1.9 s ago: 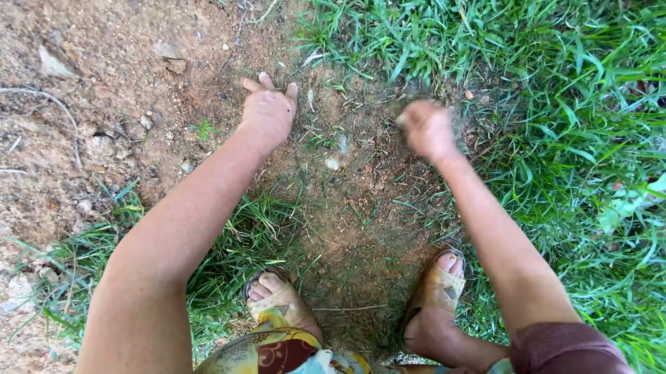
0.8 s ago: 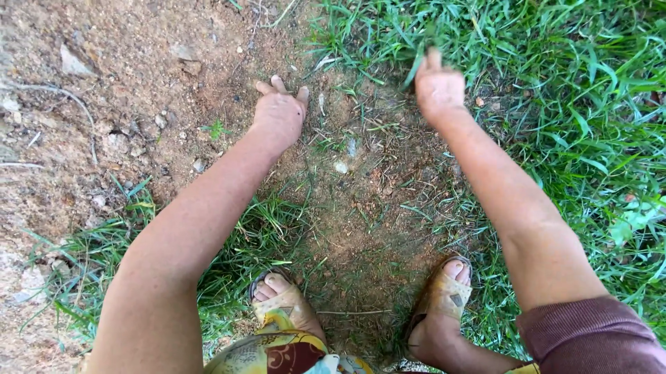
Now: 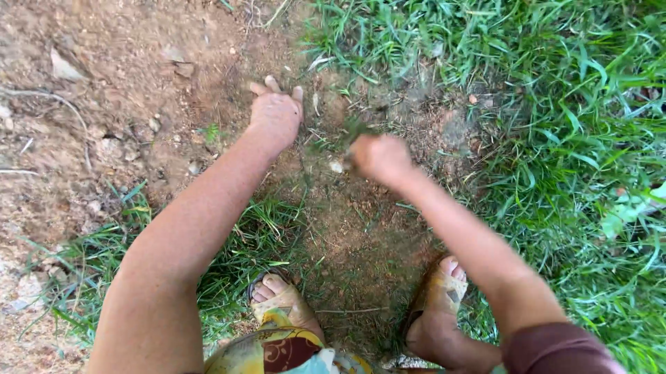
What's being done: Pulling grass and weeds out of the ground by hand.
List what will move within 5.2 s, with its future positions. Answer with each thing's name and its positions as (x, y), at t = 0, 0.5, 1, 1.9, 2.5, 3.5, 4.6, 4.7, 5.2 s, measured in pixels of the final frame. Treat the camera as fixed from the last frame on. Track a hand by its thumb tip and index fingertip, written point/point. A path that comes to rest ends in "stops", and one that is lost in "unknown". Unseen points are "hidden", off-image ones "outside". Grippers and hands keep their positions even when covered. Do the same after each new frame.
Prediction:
small tuft of grass with roots: (356, 133) (387, 99) (431, 63) (223, 230) hidden hidden hidden hidden hidden
left hand: (287, 112)/(296, 85) (285, 116)/(301, 89) (285, 120)/(299, 90) (213, 277)/(207, 250) (284, 247)/(298, 197) (322, 150)/(313, 142) (351, 80)/(338, 61) (355, 76)/(341, 58) (335, 80)/(327, 70)
right hand: (357, 164)/(364, 155) (397, 121)/(399, 118) (431, 77)/(449, 70) (236, 270)/(224, 232) (309, 212)/(300, 194) (334, 159)/(334, 157) (368, 75)/(373, 63) (366, 79)/(371, 67) (359, 93)/(365, 72)

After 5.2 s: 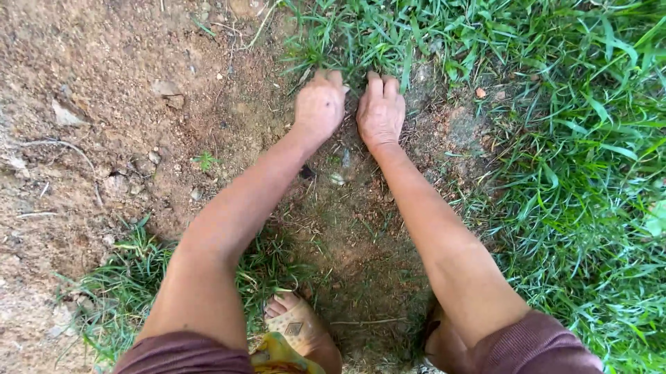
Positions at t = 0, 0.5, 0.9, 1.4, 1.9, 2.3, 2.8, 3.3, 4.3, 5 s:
handful of green grass blades: (325, 60) (332, 52) (333, 56) (307, 84) (350, 91) (360, 83) (324, 47) (324, 52) (317, 62) (310, 63)
left hand: (341, 85)/(332, 76) (353, 77)/(352, 72) (351, 81)/(348, 75) (313, 108)/(311, 100) (347, 97)/(350, 87) (357, 91)/(359, 81) (323, 64)/(323, 58) (320, 82)/(320, 63) (304, 85)/(304, 68) (284, 68)/(287, 50)

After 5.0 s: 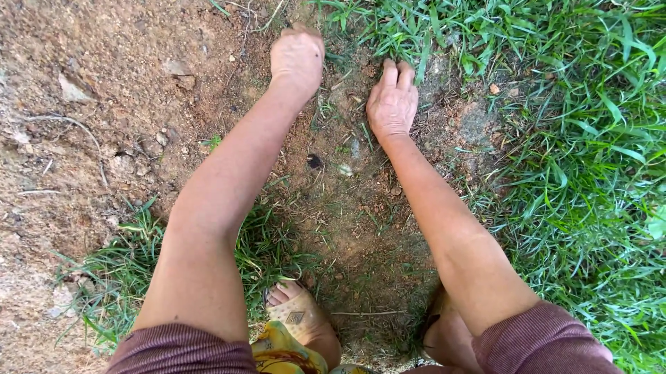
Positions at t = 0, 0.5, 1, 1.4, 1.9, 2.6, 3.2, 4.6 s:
handful of green grass blades: (314, 48) (350, 133) (313, 135) stops
left hand: (288, 52)/(292, 34) (323, 135)/(340, 125) (300, 132)/(327, 101) (289, 126)/(321, 96) (291, 126)/(324, 95) (287, 122)/(322, 94) (304, 140)/(313, 77) (291, 134)/(312, 82)
right hand: (379, 85)/(389, 58) (380, 84)/(389, 56) (362, 119)/(365, 117) (375, 137)/(370, 129) (468, 139)/(469, 126) (472, 136)/(477, 141) (514, 64)/(515, 70) (487, 49)/(487, 51)

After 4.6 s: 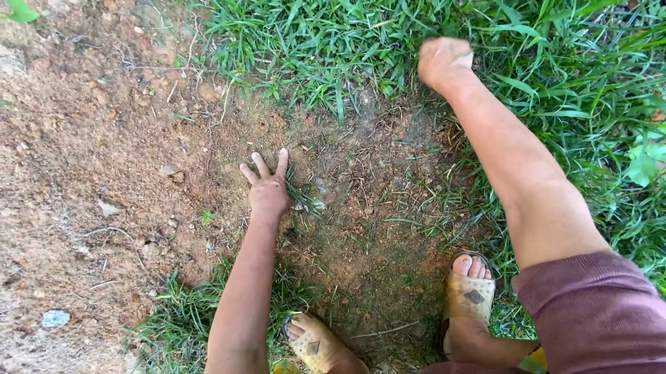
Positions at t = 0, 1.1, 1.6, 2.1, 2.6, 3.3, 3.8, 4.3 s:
left hand: (279, 196)/(281, 148) (271, 188)/(284, 145) (272, 187)/(281, 145) (271, 188)/(280, 146) (274, 185)/(280, 142) (269, 183)/(278, 141) (269, 185)/(278, 145) (284, 189)/(281, 146)
right hand: (429, 60)/(431, 60) (448, 46)/(449, 28) (399, 104)/(401, 102) (449, 42)/(457, 14) (391, 121)/(399, 115) (420, 95)/(430, 99) (452, 31)/(453, 1) (415, 88)/(422, 89)

